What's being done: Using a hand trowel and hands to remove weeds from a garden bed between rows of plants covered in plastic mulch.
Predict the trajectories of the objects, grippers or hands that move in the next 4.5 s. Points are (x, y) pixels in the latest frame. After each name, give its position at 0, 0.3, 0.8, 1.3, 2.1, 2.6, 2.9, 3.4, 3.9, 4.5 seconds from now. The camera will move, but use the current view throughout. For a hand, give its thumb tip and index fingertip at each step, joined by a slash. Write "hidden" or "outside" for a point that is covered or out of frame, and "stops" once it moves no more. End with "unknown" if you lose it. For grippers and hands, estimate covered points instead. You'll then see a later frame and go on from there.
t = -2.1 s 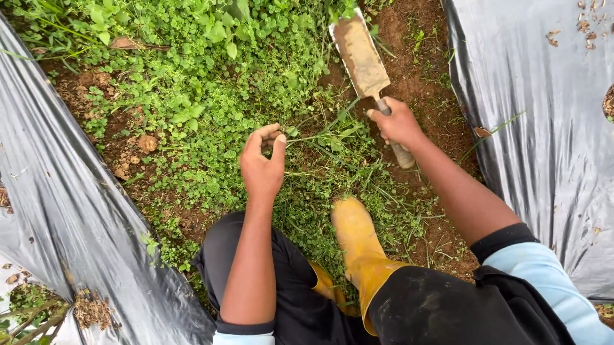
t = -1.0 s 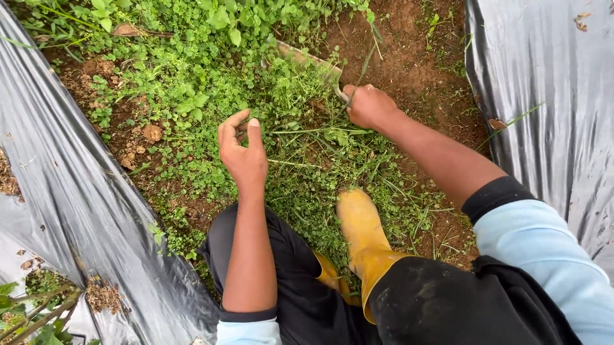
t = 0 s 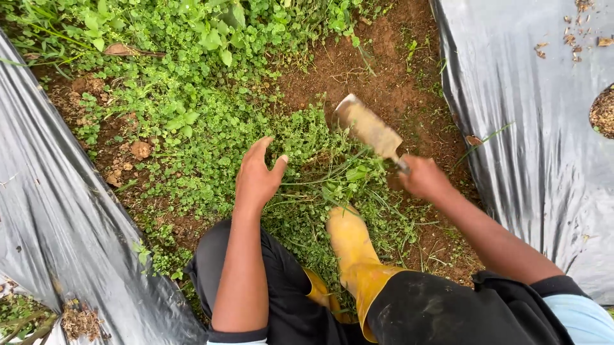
flat-bladed hand trowel: (376, 135) (392, 148) (384, 153) (414, 160) (410, 131) (428, 89) (381, 103) (347, 130) (374, 113) (374, 121)
left hand: (284, 160)/(272, 140) (305, 170)/(289, 140) (313, 176)/(301, 152) (307, 167)/(305, 158) (305, 169)/(304, 172) stops
right hand: (402, 180)/(403, 180) (405, 200)/(406, 198) (400, 199)/(399, 200) (412, 207)/(415, 213) (413, 181)/(415, 179) (415, 136)/(418, 140) (391, 143)/(396, 150) (374, 158)/(378, 164) (381, 157)/(390, 163) (385, 163)/(391, 170)

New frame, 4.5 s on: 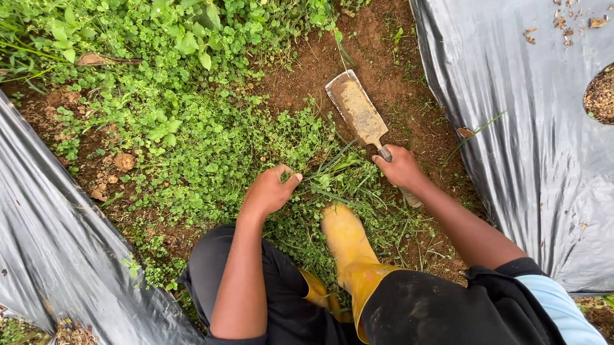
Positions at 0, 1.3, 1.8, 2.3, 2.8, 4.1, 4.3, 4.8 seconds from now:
flat-bladed hand trowel: (364, 118) (364, 118) (364, 117) (364, 116) (365, 118) (378, 151) (370, 140) (341, 83)
pile of cut weeds and grass: (328, 164) (328, 164) (328, 164) (328, 164) (328, 164) (338, 166) (347, 171) (333, 157)
left hand: (297, 177)/(294, 176) (294, 180)/(293, 179) (297, 180)/(295, 179) (301, 179)/(298, 178) (300, 182)/(299, 178) outside outside outside
right hand: (377, 161)/(383, 167) (379, 160)/(383, 167) (378, 161)/(384, 168) (378, 161)/(384, 168) (379, 160)/(384, 167) (399, 174)/(399, 169) (410, 168)/(414, 168) (377, 109)/(389, 107)

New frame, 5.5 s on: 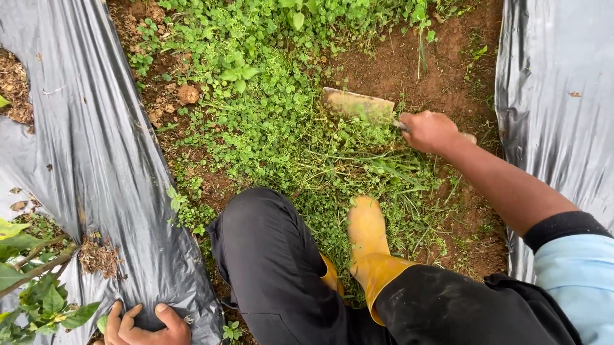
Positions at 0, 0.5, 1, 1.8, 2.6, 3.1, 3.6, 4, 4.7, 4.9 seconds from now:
flat-bladed hand trowel: (370, 108) (380, 79) (347, 123) (377, 154) (435, 97) (371, 113) (386, 81) (395, 67) (354, 94) (361, 75)
pile of cut weeds and grass: (370, 150) (374, 157) (359, 152) (392, 185) (395, 173) stops
right hand: (407, 132)/(408, 135) (404, 121)/(402, 126) (405, 153)/(396, 155) (419, 211)/(424, 215) (456, 140)/(474, 145) (407, 135)/(413, 141) (408, 127)/(412, 132) (397, 117)/(401, 122) (376, 126)/(379, 130) (373, 121)/(377, 127)

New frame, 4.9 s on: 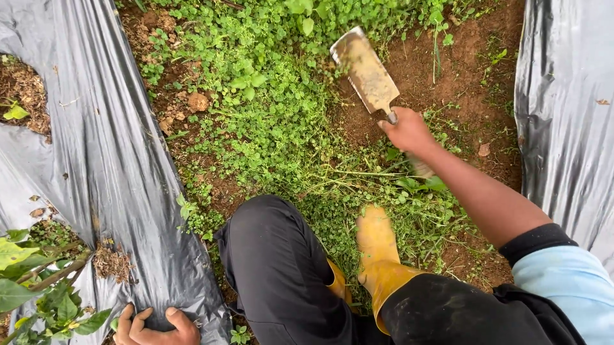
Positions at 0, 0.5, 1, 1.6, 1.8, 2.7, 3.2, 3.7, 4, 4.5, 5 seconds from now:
flat-bladed hand trowel: (371, 80) (356, 98) (368, 84) (353, 123) (369, 103) (408, 110) stops
small light-green weed with root clump: (186, 207) (186, 207) (186, 207) (186, 207) (186, 207) (186, 207) (186, 207) (186, 207) (186, 207) (214, 228) (217, 193)
left hand: (169, 308)/(150, 314) (170, 309)/(149, 313) (168, 307)/(149, 314) (170, 308)/(149, 314) (170, 308)/(150, 315) (164, 320)/(150, 320) (196, 213)/(174, 191) (183, 188)/(184, 196) (206, 237)/(205, 215) (195, 222)/(189, 228) (202, 202)/(195, 182)
right hand: (384, 127)/(388, 133) (387, 127)/(389, 130) (394, 118)/(397, 123) (393, 148)/(393, 152) (397, 145)/(396, 150) (420, 150)/(430, 157) stops

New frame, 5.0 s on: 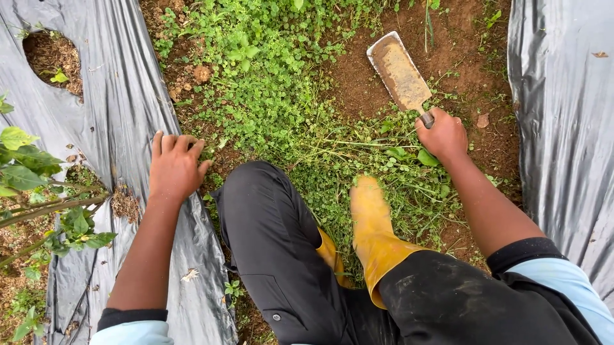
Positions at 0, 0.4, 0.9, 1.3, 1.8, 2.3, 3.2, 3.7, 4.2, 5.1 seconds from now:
small light-green weed with root clump: (215, 149) (221, 150) (239, 36) hidden hidden hidden hidden hidden hidden hidden
small broad-leaved weed: (208, 198) (208, 198) (208, 198) (208, 198) (208, 198) (218, 182) (235, 151) hidden hidden (238, 156)
left hand: (206, 160)/(200, 143) (198, 156)/(203, 152) (215, 80)/(183, 33) (198, 186)/(194, 167) (193, 166)/(193, 166) (213, 198)/(219, 179) (227, 141)/(222, 125) (267, 118)/(257, 117) (272, 91)/(262, 79) (271, 109)/(276, 105)

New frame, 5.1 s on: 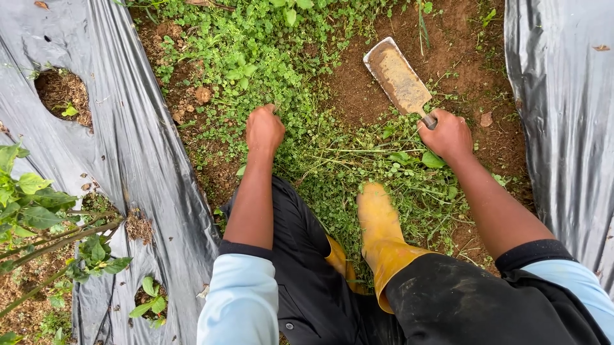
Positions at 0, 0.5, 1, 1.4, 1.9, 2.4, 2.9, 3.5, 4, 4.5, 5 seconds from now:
left hand: (272, 123)/(277, 118) (279, 128)/(283, 126) (287, 135)/(292, 137) (282, 110)/(275, 103) (259, 115)/(256, 125) (294, 136)/(294, 138) (234, 219)/(208, 194) (178, 247)/(153, 238) stops

